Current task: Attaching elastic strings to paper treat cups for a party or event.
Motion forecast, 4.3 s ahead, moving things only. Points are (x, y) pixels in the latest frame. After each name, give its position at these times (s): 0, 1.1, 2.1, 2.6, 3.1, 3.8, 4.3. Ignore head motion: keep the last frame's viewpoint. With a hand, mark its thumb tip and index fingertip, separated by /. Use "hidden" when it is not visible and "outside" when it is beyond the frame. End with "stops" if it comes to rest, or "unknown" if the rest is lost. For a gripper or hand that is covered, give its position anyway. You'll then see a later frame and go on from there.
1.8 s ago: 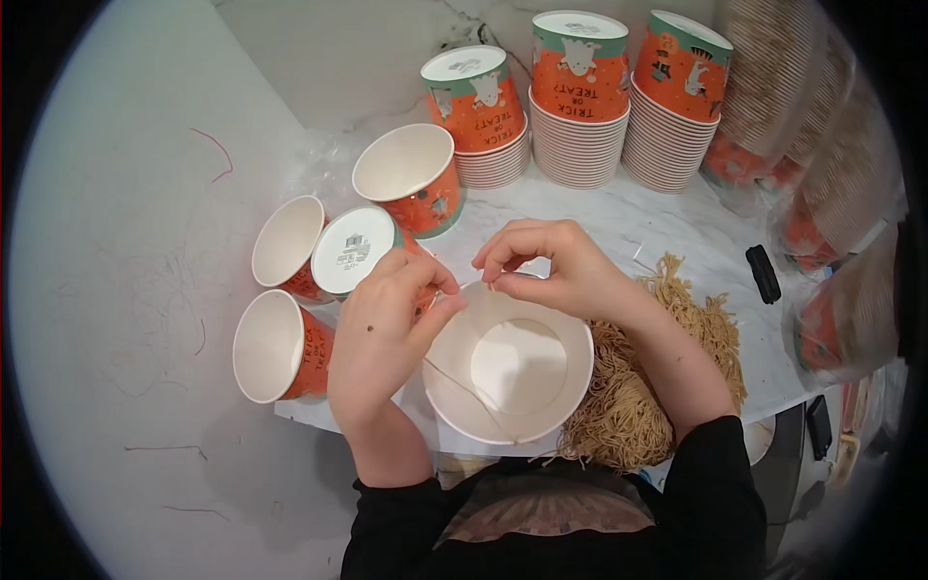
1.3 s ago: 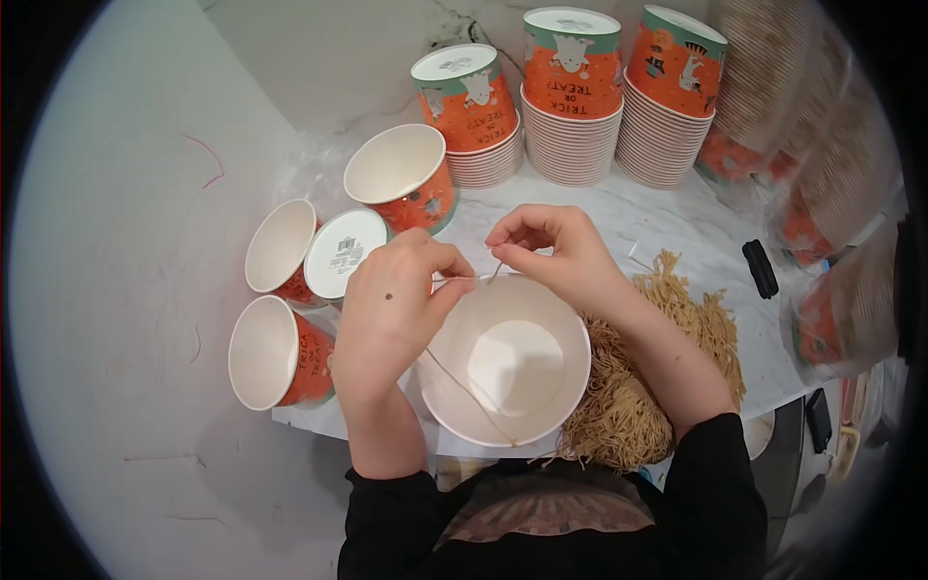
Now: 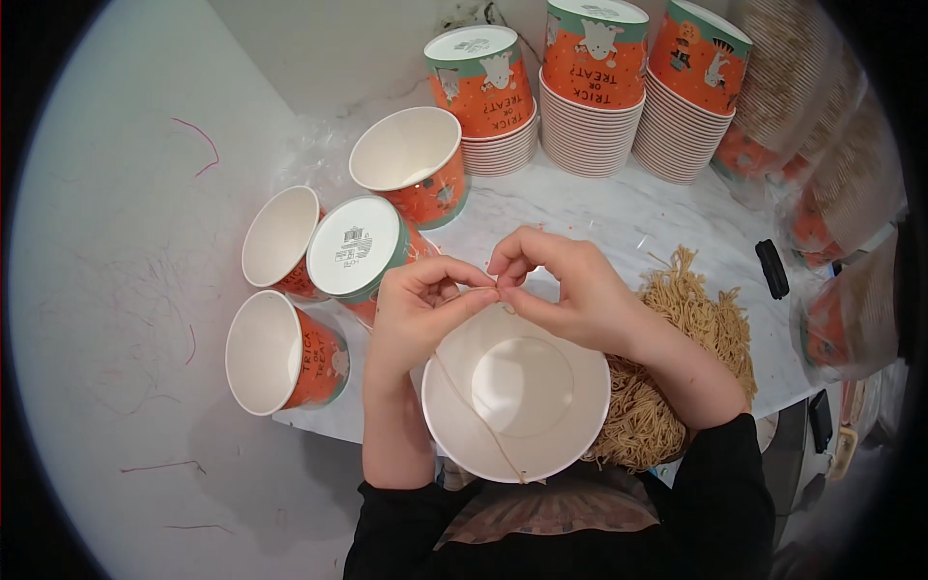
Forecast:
left hand: (489, 294)/(487, 276) (483, 291)/(486, 284) (481, 279)/(492, 285) (490, 290)/(491, 281) (491, 280)/(489, 267) stops
right hand: (510, 293)/(504, 273) (504, 312)/(506, 292) (510, 300)/(508, 287) (511, 303)/(509, 291) (515, 276)/(513, 268) stops

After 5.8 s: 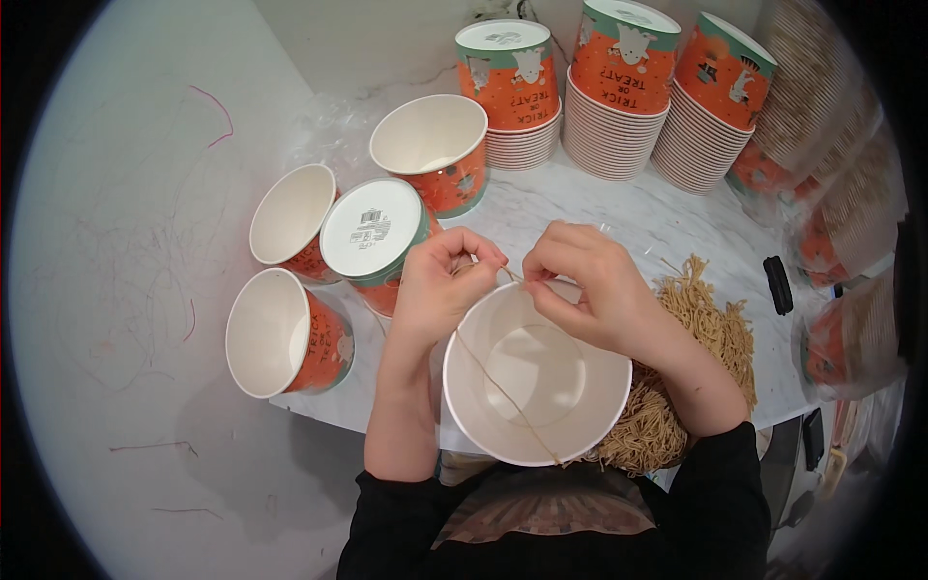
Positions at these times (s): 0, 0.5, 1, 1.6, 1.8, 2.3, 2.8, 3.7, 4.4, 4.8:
orange Halloween paper cup: (536, 374) (538, 380) (540, 389) (540, 384) (538, 383) (542, 378) (537, 382) (533, 386) (679, 413) (539, 222)
tan elastic string: (480, 365) (486, 367) (486, 369) (488, 366) (488, 366) (492, 345) (495, 346) (506, 351) hidden hidden
left hand: (491, 265)/(494, 263) (499, 269)/(504, 262) (509, 263)/(513, 259) (510, 266)/(510, 260) (509, 262)/(505, 260) (475, 237)/(472, 241) (476, 240)/(474, 244) (492, 242)/(487, 230) (471, 324)/(495, 279) (379, 295)/(417, 242)
right hand: (540, 289)/(547, 279) (541, 306)/(532, 293) (533, 264)/(538, 277) (530, 262)/(528, 268) (523, 269)/(519, 274) (524, 281)/(522, 287) (520, 282)/(514, 290) (554, 275)/(536, 266) (649, 218)/(612, 226) (596, 191)/(549, 193)

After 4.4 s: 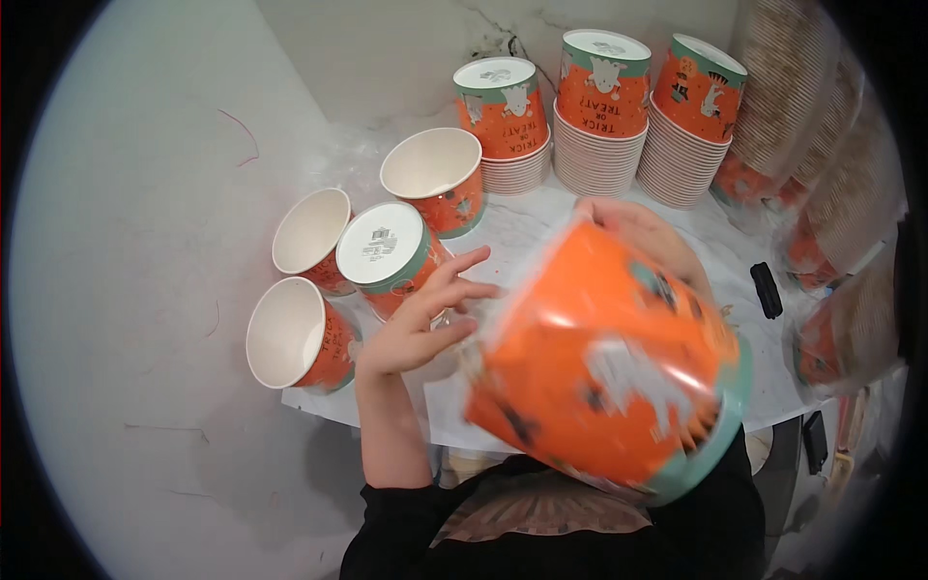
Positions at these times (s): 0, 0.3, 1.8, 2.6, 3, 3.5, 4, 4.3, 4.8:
orange Halloween paper cup: (609, 362) (498, 225) (360, 241) (392, 264) (410, 237) stops
tan elastic string: hidden hidden (396, 324) (410, 342) (414, 317) stops
orange Halloween paper cup: (435, 180) (435, 180) (435, 180) (435, 180) (433, 172) (522, 215) (551, 223) (555, 220) (539, 209)
left hand: (463, 325)/(483, 285) (384, 297)/(417, 254) (384, 331)/(334, 303) (407, 336)/(354, 312) (449, 344)/(364, 315) (444, 313)/(380, 271) (601, 342)/(600, 320) (532, 298)/(538, 298) (195, 341)/(202, 327)
right hand: (607, 224)/(577, 233) (568, 206)/(527, 210) (401, 305)/(418, 205) (424, 315)/(440, 231) (465, 223)/(460, 187) (550, 245)/(560, 221) (601, 245)/(607, 209) (591, 248)/(595, 224) (518, 281)/(509, 268)

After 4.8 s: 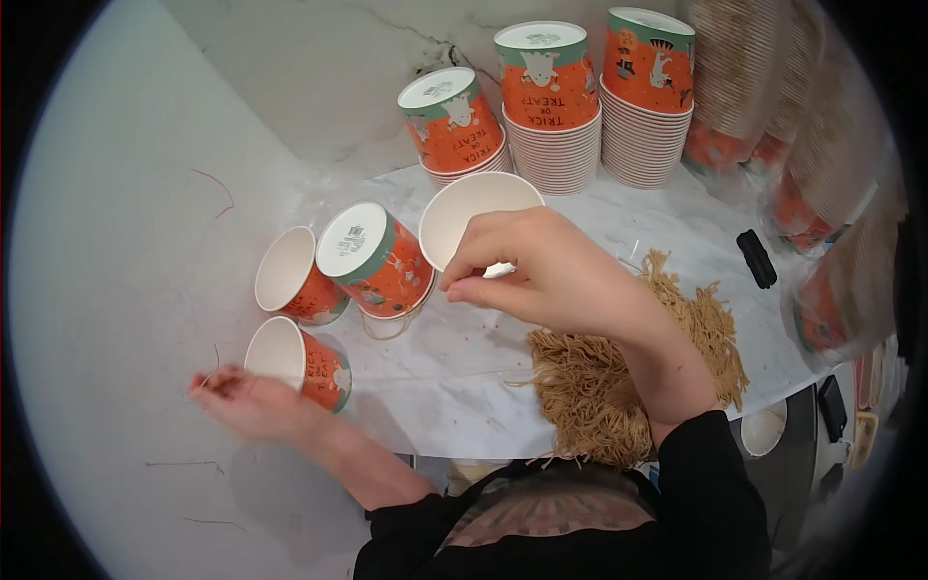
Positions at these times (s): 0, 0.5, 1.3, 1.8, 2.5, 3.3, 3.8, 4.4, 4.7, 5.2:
orange Halloween paper cup: (477, 217) (477, 217) (477, 217) (477, 217) (477, 217) (470, 265) (468, 284) (462, 297) (463, 307) (416, 307)
tan elastic string: (380, 380) (462, 356) (441, 378) (431, 381) (446, 376) (493, 314) (488, 362) (482, 364) (492, 366) (482, 266)
left hand: (195, 381)/(200, 368) (391, 312)/(413, 307) (402, 336)/(415, 333) (374, 322)/(396, 313) (396, 316)/(414, 320) (493, 289)/(473, 257) (494, 306)/(460, 262) (452, 300)/(460, 275) (454, 300)/(462, 285) (441, 307)/(435, 301)
right hand: (459, 298)/(450, 286) (416, 316)/(406, 303) (428, 338)/(412, 292) (429, 320)/(429, 307) (430, 321)/(420, 309) (528, 260)/(527, 245) (481, 276)/(482, 263) (478, 282)/(471, 271) (475, 288)/(469, 279) (509, 257)/(504, 249)

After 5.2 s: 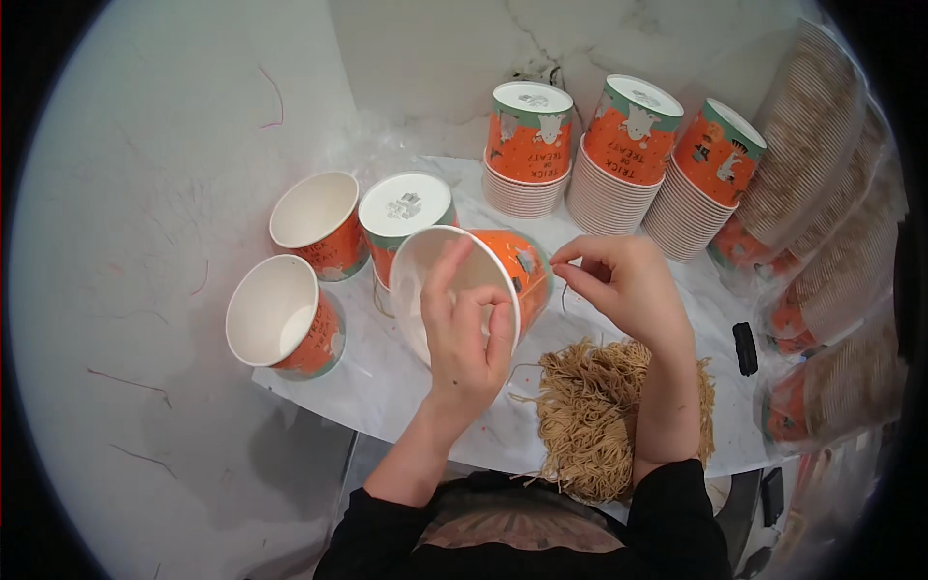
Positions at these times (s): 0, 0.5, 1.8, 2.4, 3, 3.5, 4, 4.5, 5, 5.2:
orange Halloween paper cup: (473, 294) (531, 391) (531, 380) (537, 386) (523, 391) (514, 392) stops
tan elastic string: (545, 277) (512, 300) (480, 277) (497, 289) (489, 302) (477, 311) (470, 313) (468, 303) (467, 313) (464, 313)
left hand: (498, 303)/(493, 295) (500, 301)/(499, 294) (460, 265)/(474, 258) (484, 292)/(489, 280) (480, 303)/(481, 290) (467, 302)/(466, 291) (465, 305)/(460, 297) (468, 309)/(461, 305) (460, 300)/(453, 297) (460, 301)/(447, 293)
right hand: (568, 277)/(564, 268) (515, 331)/(503, 279) (516, 304)/(506, 296) (515, 292)/(514, 281) (499, 309)/(501, 299) (497, 316)/(497, 307) (488, 320)/(489, 305) (487, 325)/(493, 311) stops

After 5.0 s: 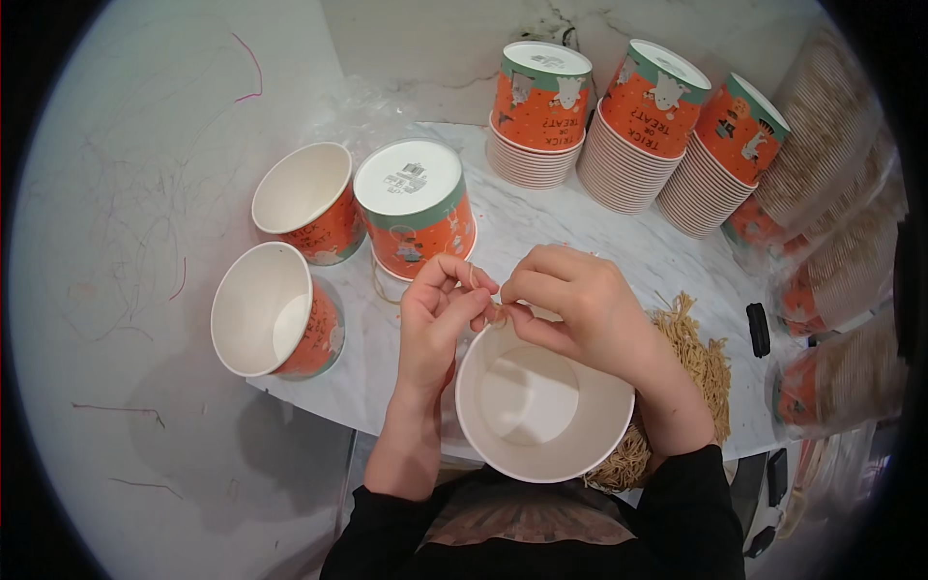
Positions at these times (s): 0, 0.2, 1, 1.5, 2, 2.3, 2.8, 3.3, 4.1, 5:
tan elastic string: (490, 304) (486, 304) (475, 287) (474, 288) (473, 287) (477, 290) (477, 293) (493, 313) (474, 313) (494, 300)
left hand: (480, 288)/(471, 285) (479, 290)/(465, 280) (489, 296)/(456, 274) (490, 302)/(453, 277) (492, 301)/(455, 276) (489, 294)/(458, 275) (492, 303)/(457, 277) (488, 322)/(495, 294) (472, 319)/(467, 304) (479, 302)/(482, 287)
right hand: (518, 317)/(518, 300) (519, 313)/(521, 303) (510, 314)/(522, 292) (512, 308)/(517, 295) (510, 310)/(513, 295) (511, 310)/(514, 300) (515, 314)/(515, 305) (515, 335)/(515, 325) (501, 336)/(504, 322) (512, 314)/(514, 299)

